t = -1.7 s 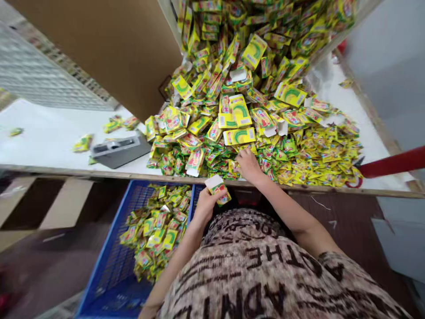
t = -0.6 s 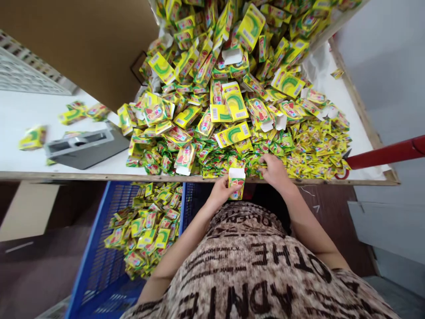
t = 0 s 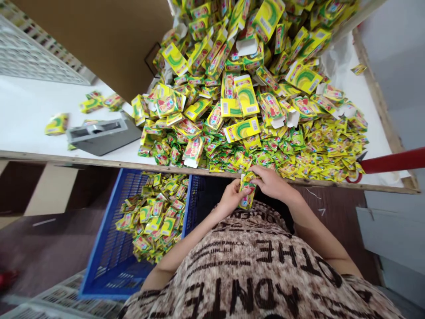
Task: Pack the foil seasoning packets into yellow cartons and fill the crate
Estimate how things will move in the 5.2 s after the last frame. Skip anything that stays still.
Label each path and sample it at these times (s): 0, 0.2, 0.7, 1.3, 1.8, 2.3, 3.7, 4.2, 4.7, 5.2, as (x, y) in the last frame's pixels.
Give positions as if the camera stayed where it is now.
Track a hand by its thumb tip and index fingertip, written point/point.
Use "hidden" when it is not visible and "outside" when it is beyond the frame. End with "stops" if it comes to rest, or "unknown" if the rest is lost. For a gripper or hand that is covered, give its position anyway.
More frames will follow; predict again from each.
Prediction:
yellow carton: (246, 195) (243, 197) (239, 207) (238, 203) (242, 199) (244, 200) hidden hidden hidden hidden
yellow carton: (193, 151) (193, 151) (193, 151) (193, 151) (193, 151) (193, 151) (193, 151) (202, 151) (244, 156) (249, 177)
bunch of foil seasoning packets: (248, 175) (243, 182) (237, 190) hidden hidden hidden hidden hidden hidden hidden
bunch of foil seasoning packets: hidden hidden hidden hidden hidden hidden (251, 164) (250, 166) (261, 140) (254, 167)
left hand: (252, 189)/(248, 184) (252, 198)/(247, 191) (245, 202)/(245, 195) (235, 192)/(243, 192) (242, 183)/(243, 182) (246, 189)/(246, 187) (175, 164)/(186, 153) (198, 158)/(212, 146) (247, 162)/(244, 146) (255, 180)/(251, 173)
right hand: (251, 181)/(246, 176) (245, 187)/(247, 189) (240, 192)/(238, 192) (247, 193)/(247, 188) (247, 185)/(245, 184) (249, 189)/(248, 189) (249, 167)/(247, 162) (251, 170)/(249, 167) (257, 144)/(260, 138) (255, 171)/(254, 173)

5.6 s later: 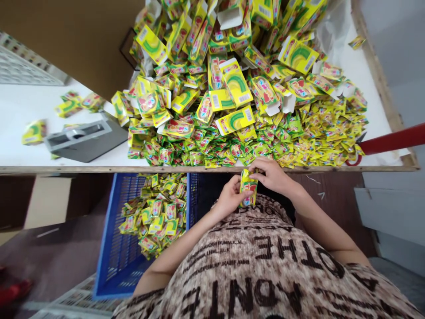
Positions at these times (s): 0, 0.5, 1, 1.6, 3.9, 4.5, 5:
yellow carton: (248, 190) (250, 190) (251, 190) (251, 191) (241, 196) (243, 194) (242, 192)
left hand: (256, 194)/(248, 185) (255, 189)/(252, 184) (257, 192)/(251, 185) (258, 196)/(252, 187) (239, 179)/(239, 177) (245, 186)/(244, 180) (242, 187)/(241, 180)
right hand: (250, 175)/(251, 175) (250, 178)/(250, 176) (251, 179)/(251, 180) (248, 192)/(249, 189) (242, 176)/(241, 175) (247, 186)/(246, 183) (246, 184)/(244, 182)

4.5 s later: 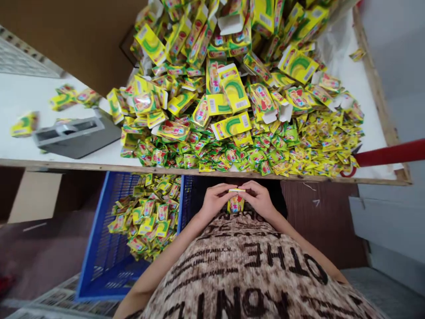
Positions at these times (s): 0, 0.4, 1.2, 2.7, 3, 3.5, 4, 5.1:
bunch of foil seasoning packets: hidden hidden (227, 158) (243, 176) (241, 186) (236, 180) hidden hidden
left hand: (238, 194)/(238, 187) (235, 195)/(235, 187) (153, 200)/(145, 199) (238, 192)/(233, 174) (245, 198)/(242, 182) (241, 195)/(241, 187) (243, 199)/(242, 189) (235, 189)/(237, 186)
right hand: (240, 193)/(240, 190) (239, 192)/(237, 189) (232, 158)/(226, 157) (244, 181)/(236, 176) (243, 190)/(238, 189) (237, 186)/(232, 182) (234, 205)/(236, 201) (238, 189)/(238, 189)

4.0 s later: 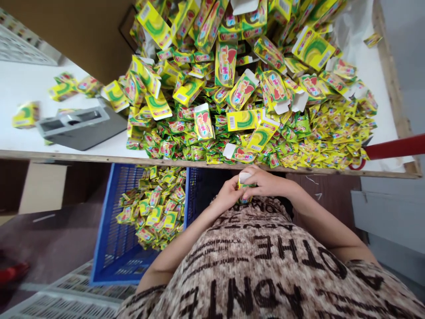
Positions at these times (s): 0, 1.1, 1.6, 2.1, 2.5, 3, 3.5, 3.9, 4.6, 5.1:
yellow carton: (240, 153) (240, 153) (240, 153) (240, 153) (244, 154) (237, 149) (251, 185) (252, 186) (255, 185) (255, 187)
bunch of foil seasoning packets: hidden hidden hidden (290, 154) (318, 151) (324, 153) (268, 169) (257, 170) (260, 174) (258, 178)
left hand: (253, 190)/(251, 181) (245, 181)/(246, 178) (242, 189)/(241, 182) unknown
right hand: (244, 196)/(245, 193) (248, 180)/(247, 180) (256, 186)/(250, 182) (285, 151)/(292, 153) (314, 147)/(319, 148) (314, 148)/(321, 146) (272, 165)/(276, 160) (262, 173)/(265, 165) (260, 179)/(258, 170) (260, 180)/(257, 183)

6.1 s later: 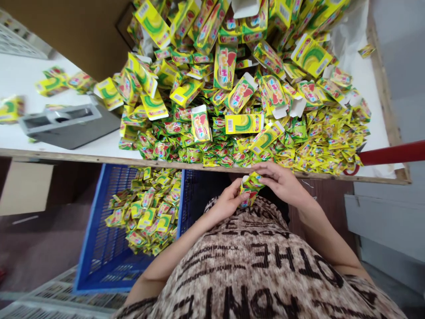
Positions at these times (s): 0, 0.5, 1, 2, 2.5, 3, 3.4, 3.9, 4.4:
yellow carton: (267, 137) (267, 137) (267, 137) (267, 137) (267, 137) (267, 137) (272, 135) (248, 157) (249, 160)
bunch of foil seasoning packets: hidden hidden hidden hidden hidden (294, 163) (310, 162) (272, 162) (273, 162)
left hand: (251, 194)/(252, 184) (251, 192)/(250, 186) (243, 185)/(247, 178) (246, 183)/(244, 182) (246, 194)/(246, 186) unknown
right hand: (257, 180)/(250, 171) (249, 181)/(247, 185) (250, 184)/(247, 181) (249, 183)/(247, 182) (258, 189)/(252, 186) (289, 161)/(290, 159) (302, 158)/(305, 159) (276, 165)/(270, 161) (270, 167)/(267, 158)

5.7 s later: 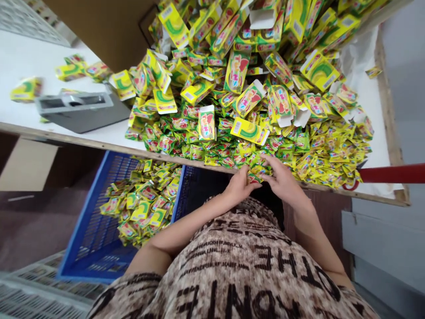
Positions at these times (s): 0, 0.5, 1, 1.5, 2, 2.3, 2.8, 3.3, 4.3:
yellow carton: (251, 177) (242, 193) (242, 195) (244, 194) (243, 197) (240, 196) (245, 196) (237, 191) hidden
bunch of foil seasoning packets: (259, 166) (244, 179) (243, 183) hidden hidden hidden hidden hidden hidden
left hand: (260, 185)/(253, 174) (252, 196)/(246, 181) (251, 200)/(248, 186) (248, 189)/(251, 186) (244, 182)/(246, 179) (246, 181)/(247, 179) (248, 188)/(249, 185) (234, 187)/(233, 182) (247, 157)/(243, 158)
right hand: (260, 172)/(258, 159) (247, 180)/(245, 172) (247, 183)/(248, 184) (258, 184)/(258, 178) (251, 183)/(251, 177) (246, 185)/(248, 181) (250, 189)/(250, 187) (256, 181)/(250, 178) (254, 159)/(253, 161)

